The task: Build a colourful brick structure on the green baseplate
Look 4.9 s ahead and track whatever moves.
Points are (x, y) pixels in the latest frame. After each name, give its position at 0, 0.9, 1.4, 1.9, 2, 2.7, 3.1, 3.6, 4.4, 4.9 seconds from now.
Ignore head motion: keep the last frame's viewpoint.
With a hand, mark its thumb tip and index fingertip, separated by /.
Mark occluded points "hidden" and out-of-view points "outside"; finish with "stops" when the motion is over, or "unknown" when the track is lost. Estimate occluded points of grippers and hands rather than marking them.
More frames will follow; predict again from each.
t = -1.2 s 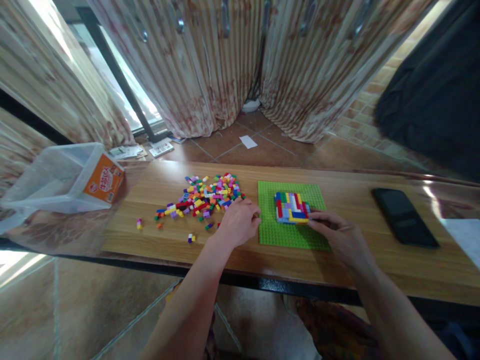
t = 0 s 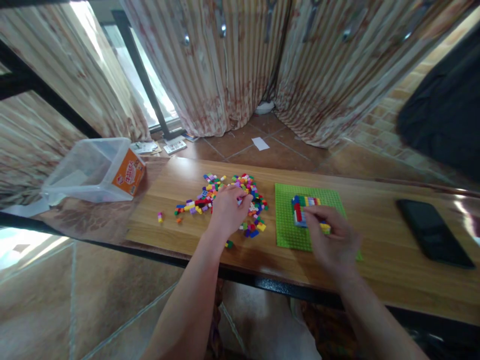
small yellow brick: hidden hidden hidden hidden hidden (252, 209) (257, 210) (268, 217) (259, 223) hidden
left hand: (250, 195)/(249, 204) (212, 179)/(212, 197) (212, 208)/(220, 199) (213, 206)/(220, 203) (215, 205)/(220, 205) (249, 213)/(255, 212) (259, 216)/(259, 215) (270, 226)/(268, 216) (232, 212)/(239, 213) (233, 210)/(241, 203)
right hand: (308, 215)/(302, 214) (254, 226)/(249, 224) (253, 222)/(248, 220) (263, 215)/(262, 205) (261, 216)/(259, 206) (256, 211)/(255, 211) (258, 212)/(257, 212) (270, 216)/(266, 221) (262, 225)/(258, 226) (256, 225)/(252, 224)

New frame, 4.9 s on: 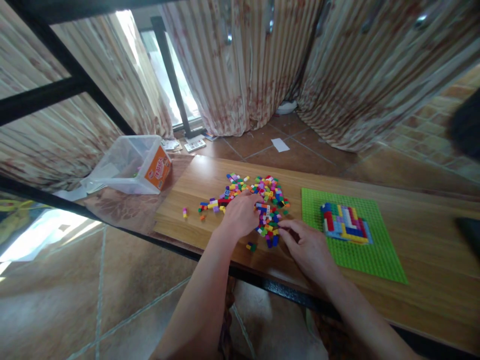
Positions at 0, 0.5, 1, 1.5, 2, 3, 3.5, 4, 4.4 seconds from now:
left hand: (256, 212)/(264, 205) (255, 211)/(263, 206) (259, 217)/(265, 215) (275, 216)/(280, 208) (286, 214)/(287, 214) (288, 217)/(287, 224) (275, 212)/(274, 220) (258, 203)/(266, 206) (275, 207)/(282, 202)
right hand: (281, 229)/(276, 228) (284, 228)/(279, 228) (286, 226)/(279, 225) (286, 219)/(282, 218) (288, 221)/(284, 223) (287, 222)/(279, 222) (277, 220)/(271, 222) (269, 212)/(265, 208) (276, 206)/(269, 204)

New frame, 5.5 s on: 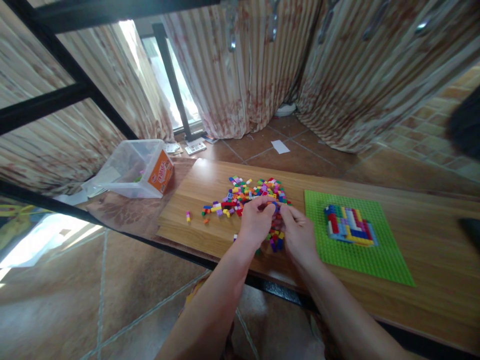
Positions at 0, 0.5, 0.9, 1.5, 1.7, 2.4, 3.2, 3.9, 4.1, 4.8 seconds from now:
small blue brick: (275, 206) (266, 202) (278, 204) (278, 206) (273, 206) (285, 213) hidden hidden hidden (356, 254)
left hand: (274, 207)/(278, 200) (266, 202)/(269, 197) (279, 204)/(277, 199) (280, 206)/(279, 202) (267, 206)/(274, 203) (263, 207)/(270, 202) (326, 230)/(334, 230) (335, 229)/(333, 230) (332, 228)/(330, 228) (339, 236)/(338, 238)
right hand: (282, 206)/(272, 205) (274, 209)/(269, 202) (275, 210)/(274, 200) (279, 207)/(276, 202) (275, 208)/(270, 203) (284, 218)/(279, 210) (345, 235)/(341, 235) (344, 232)/(338, 234) (344, 233)/(337, 234) (389, 229)/(376, 225)

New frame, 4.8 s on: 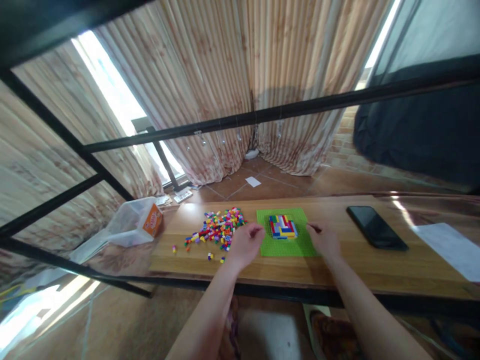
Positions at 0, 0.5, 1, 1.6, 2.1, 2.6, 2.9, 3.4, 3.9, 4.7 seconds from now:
pile of loose colourful bricks: (221, 228) (221, 228) (221, 228) (221, 228) (223, 228) (223, 227) (227, 229) (226, 230) (229, 234) (225, 239)
left hand: (261, 232)/(264, 235) (203, 327)/(211, 327) (224, 337)/(229, 331) (197, 290)/(176, 263) (201, 245)/(190, 235) (210, 240)/(204, 228) (225, 264)/(208, 233) (230, 249)/(213, 224) (207, 210)/(208, 207) (208, 219)/(212, 218)
right hand: (307, 225)/(304, 224) (321, 245)/(313, 243) (320, 265)/(313, 255) (253, 266)/(264, 242) (217, 254)/(234, 231) (218, 230)/(223, 215) (235, 212)/(242, 205) (223, 218)/(223, 215) (217, 210)/(219, 207) (215, 217)/(215, 214)

